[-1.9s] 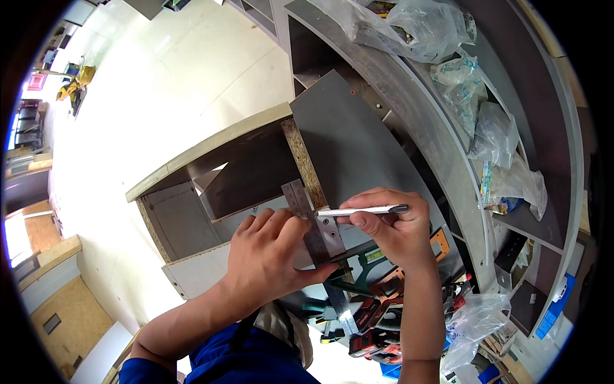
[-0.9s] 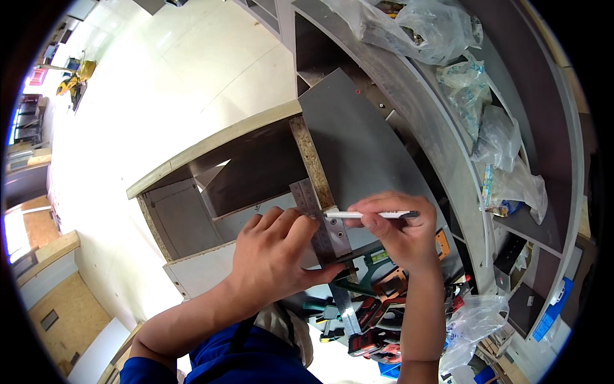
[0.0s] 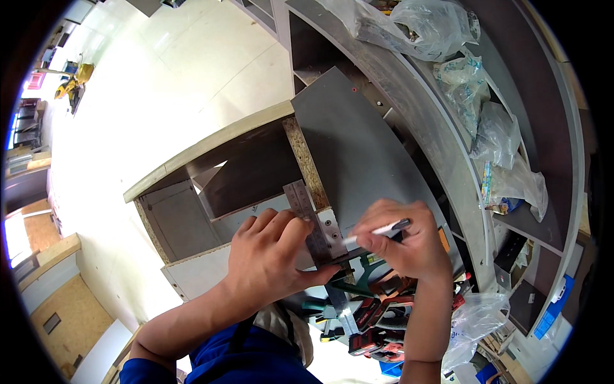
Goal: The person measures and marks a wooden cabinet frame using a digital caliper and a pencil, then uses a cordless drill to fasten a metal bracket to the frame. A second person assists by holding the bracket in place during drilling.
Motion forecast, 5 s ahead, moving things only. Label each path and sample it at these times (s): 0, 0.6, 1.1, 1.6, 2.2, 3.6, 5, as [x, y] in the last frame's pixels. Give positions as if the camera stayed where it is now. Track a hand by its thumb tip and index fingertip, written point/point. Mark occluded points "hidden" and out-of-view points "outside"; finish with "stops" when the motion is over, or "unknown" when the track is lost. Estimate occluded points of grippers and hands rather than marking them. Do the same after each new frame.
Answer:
white pen with black tip: [374, 232] [365, 212] [373, 234] [372, 232] [376, 215] [418, 329] [290, 272]
steel combination square with green head: [323, 260] [323, 260] [324, 260] [324, 260] [321, 259] [363, 293] [377, 247]
left hand: [325, 267]/[304, 230] [328, 266]/[305, 232] [329, 267]/[304, 232] [328, 266]/[305, 232] [322, 264]/[303, 230] [303, 339]/[323, 328] [151, 168]/[155, 146]
right hand: [356, 242]/[358, 237] [350, 225]/[350, 216] [356, 244]/[357, 236] [355, 242]/[355, 232] [349, 225]/[346, 212] [398, 300]/[388, 298] [283, 258]/[281, 268]

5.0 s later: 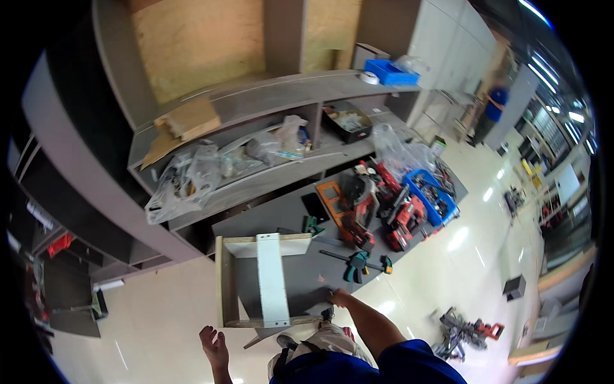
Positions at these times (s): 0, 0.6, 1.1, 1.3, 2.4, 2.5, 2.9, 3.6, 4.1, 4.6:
white pen with black tip: [330, 291] [317, 273] [317, 273] [317, 273] [317, 273] [317, 273] [317, 273] [317, 273] hidden hidden
red and black cordless jigsaw: [405, 221] [405, 221] [411, 228] [397, 231] [397, 270] [378, 288] [346, 306] [328, 307] [316, 322] [328, 322]
left hand: [220, 333]/[209, 326] [208, 322]/[204, 319] [214, 366]/[202, 363] [220, 377]/[210, 374] [290, 383]/[291, 383] [287, 374]/[290, 373] [253, 368]/[252, 365] [243, 327]/[229, 320] [246, 326]/[231, 318] [245, 324]/[229, 315]
right hand: [325, 298]/[334, 302] [359, 257]/[359, 259] [411, 237]/[417, 241] [406, 231]/[404, 231] [406, 275]/[396, 273] [394, 288]/[384, 284] [363, 314]/[352, 306] [358, 309]/[334, 301] [350, 328]/[321, 313] [359, 334]/[338, 313]

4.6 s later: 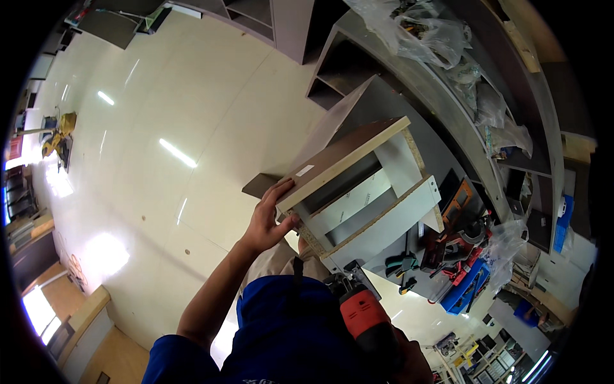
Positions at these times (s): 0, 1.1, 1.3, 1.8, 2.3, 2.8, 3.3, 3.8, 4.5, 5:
right hand: [375, 364]/[385, 328] [375, 365]/[382, 342] [373, 364]/[380, 339] [372, 367]/[377, 342] [374, 366]/[383, 333] [373, 366]/[382, 338] [376, 363]/[380, 346] [373, 367]/[382, 338] stops

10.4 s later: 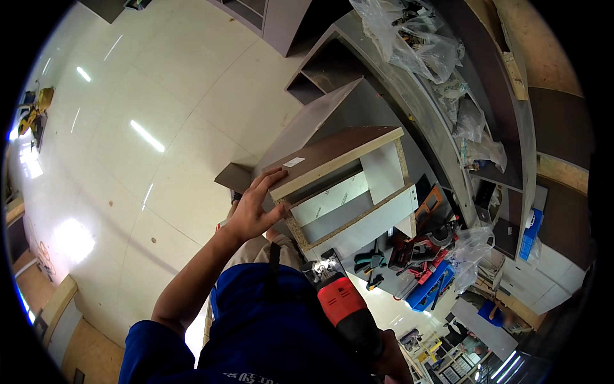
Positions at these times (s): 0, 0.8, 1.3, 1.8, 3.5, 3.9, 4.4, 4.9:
right hand: [347, 357]/[353, 321] [349, 357]/[355, 326] [349, 354]/[355, 329] [348, 356]/[354, 329] [347, 352]/[354, 316] [350, 354]/[354, 330] [350, 352]/[354, 334] [349, 352]/[355, 329]

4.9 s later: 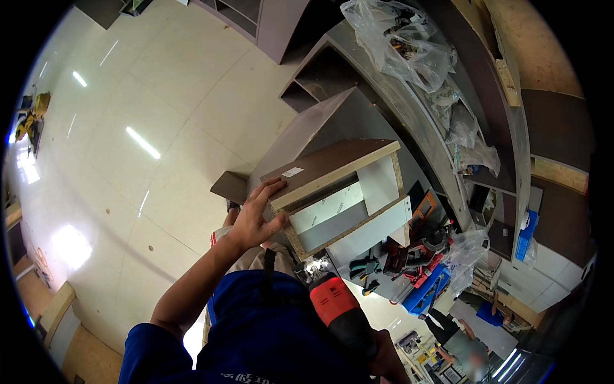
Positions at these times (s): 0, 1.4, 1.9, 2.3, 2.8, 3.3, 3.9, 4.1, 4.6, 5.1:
right hand: [345, 357]/[351, 335] [344, 354]/[345, 334] [342, 354]/[346, 319] stops

